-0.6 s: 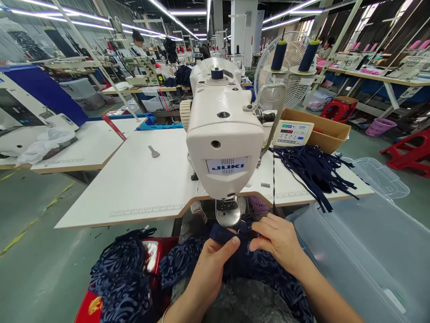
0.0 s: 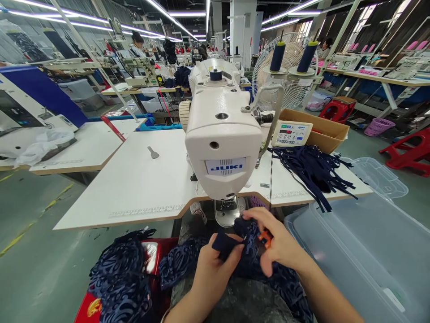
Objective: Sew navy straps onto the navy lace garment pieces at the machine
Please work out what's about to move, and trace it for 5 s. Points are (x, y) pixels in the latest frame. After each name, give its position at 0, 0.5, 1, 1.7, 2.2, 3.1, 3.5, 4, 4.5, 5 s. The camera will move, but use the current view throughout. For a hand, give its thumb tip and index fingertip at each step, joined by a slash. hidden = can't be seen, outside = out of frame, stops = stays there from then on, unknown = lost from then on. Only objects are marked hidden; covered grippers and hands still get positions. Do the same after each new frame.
navy lace garment with straps: (245, 251) (245, 253) (243, 253) (241, 254) (241, 257) (239, 263) (241, 256) (238, 248) (239, 241) (239, 240)
orange thread snips: (265, 239) (267, 263) (279, 211) (286, 178) stops
left hand: (240, 245)/(241, 245) (230, 263)/(243, 262) (225, 271)/(226, 266) (234, 238)/(236, 238) (238, 241)/(240, 242) (231, 253)/(242, 249) (239, 239)/(241, 250) (227, 246)/(230, 238) (226, 233)/(235, 223) (225, 233)/(235, 223)
right hand: (258, 269)/(244, 221) (256, 250)/(249, 256) (254, 267)/(249, 275) (260, 218)/(253, 224) (243, 237)/(241, 236) (250, 248)/(247, 251) (241, 232)/(241, 233) (234, 216)/(235, 206) (234, 209)/(236, 205) (237, 205)/(242, 209)

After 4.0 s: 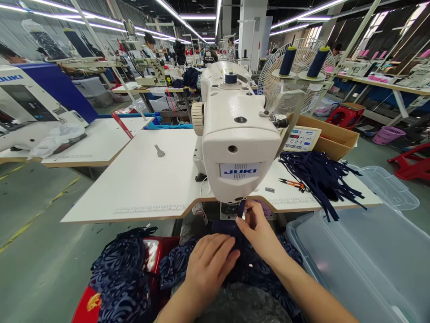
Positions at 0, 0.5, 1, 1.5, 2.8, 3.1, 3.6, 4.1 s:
navy lace garment with straps: (243, 253) (244, 246) (244, 244) (244, 245) (245, 244) (245, 244) (246, 246) (243, 251)
left hand: (233, 250)/(235, 242) (231, 236)/(241, 227) (230, 236)/(241, 227) (232, 236)/(239, 227) (232, 234)/(240, 224) (232, 232)/(240, 222) (236, 234)/(242, 224) (236, 234)/(229, 214)
right hand: (240, 219)/(241, 209) (240, 213)/(242, 208) (243, 208)/(247, 213) (240, 212)/(243, 212) (240, 213)/(244, 214) (240, 211)/(247, 214) (241, 217)/(246, 221) (244, 225)/(245, 224)

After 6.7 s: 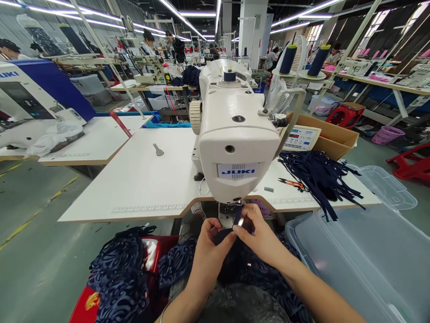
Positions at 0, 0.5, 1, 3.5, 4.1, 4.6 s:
navy lace garment with straps: (242, 255) (242, 250) (241, 247) (248, 238) stops
left hand: (234, 231)/(222, 230) (229, 239)/(236, 231) (228, 237)/(237, 225) (236, 225)/(235, 210) stops
right hand: (238, 228)/(235, 221) (237, 216)/(238, 210) (238, 216)/(238, 210) unknown

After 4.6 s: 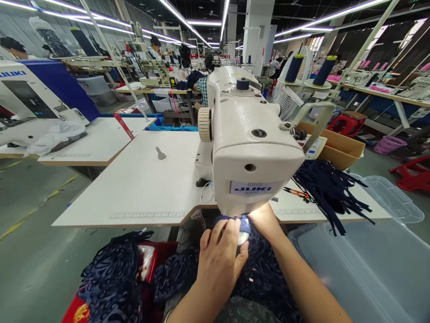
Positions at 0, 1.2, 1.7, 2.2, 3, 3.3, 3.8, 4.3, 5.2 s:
navy lace garment with straps: (253, 256) (254, 255) (254, 253) (254, 253) (253, 253) (252, 255) (254, 255) (256, 256) (243, 275)
left hand: (243, 239)/(241, 221) (242, 238)/(241, 221) (242, 238)/(241, 221) (243, 238)/(241, 221) (242, 238)/(240, 221) (243, 240)/(238, 222) (243, 240)/(241, 222) (247, 250)/(248, 233) (228, 256)/(233, 258)
right hand: (243, 204)/(241, 195) (237, 200)/(232, 191) (236, 200)/(232, 192) (236, 201)/(232, 190) (235, 201)/(231, 193) (232, 200)/(230, 195) (234, 201)/(231, 193) (248, 208)/(250, 203) (257, 284)/(261, 290)

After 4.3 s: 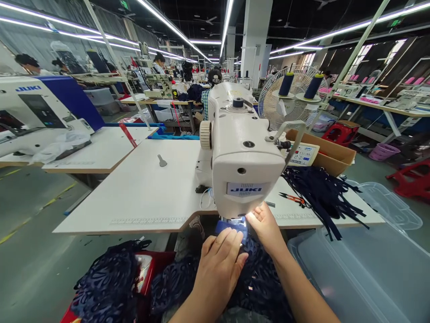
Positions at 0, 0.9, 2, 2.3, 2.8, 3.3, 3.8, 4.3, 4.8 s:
navy lace garment with straps: (253, 257) (240, 274) (240, 277) (247, 270) (248, 273) (250, 272) (249, 273) (250, 270) (222, 275)
orange thread snips: (294, 199) (294, 199) (294, 199) (294, 199) (292, 196) (279, 220) (253, 267) (278, 226) (291, 203)
left hand: (244, 252)/(245, 235) (227, 258)/(231, 259) (226, 265)/(231, 266) (219, 262)/(233, 268) (230, 266)/(237, 272) (235, 266)/(245, 275) (239, 273)/(248, 281) (235, 270)/(245, 278) (175, 265)/(182, 257)
right hand: (245, 212)/(247, 207) (254, 285)/(257, 286) (246, 267)/(243, 261) (268, 230)/(264, 233) (294, 197)/(290, 196) (257, 266)/(264, 272) (250, 265)/(262, 275) (253, 263)/(263, 274) (287, 205)/(290, 207)

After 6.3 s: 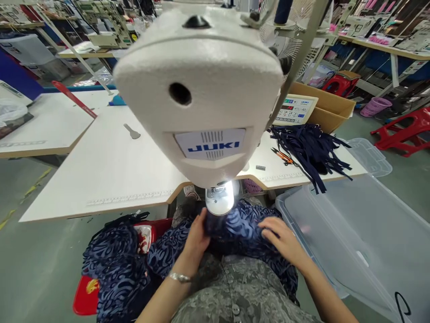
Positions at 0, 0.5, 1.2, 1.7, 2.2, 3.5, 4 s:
navy lace garment with straps: (232, 229) (220, 223) (233, 220) (256, 226) (250, 229) (246, 227) (246, 226)
right hand: (268, 226)/(263, 224) (277, 233)/(279, 229) (311, 222)/(305, 219) (295, 229)/(292, 218) (263, 241)/(258, 226) (253, 233)/(255, 229) (253, 232)/(255, 229)

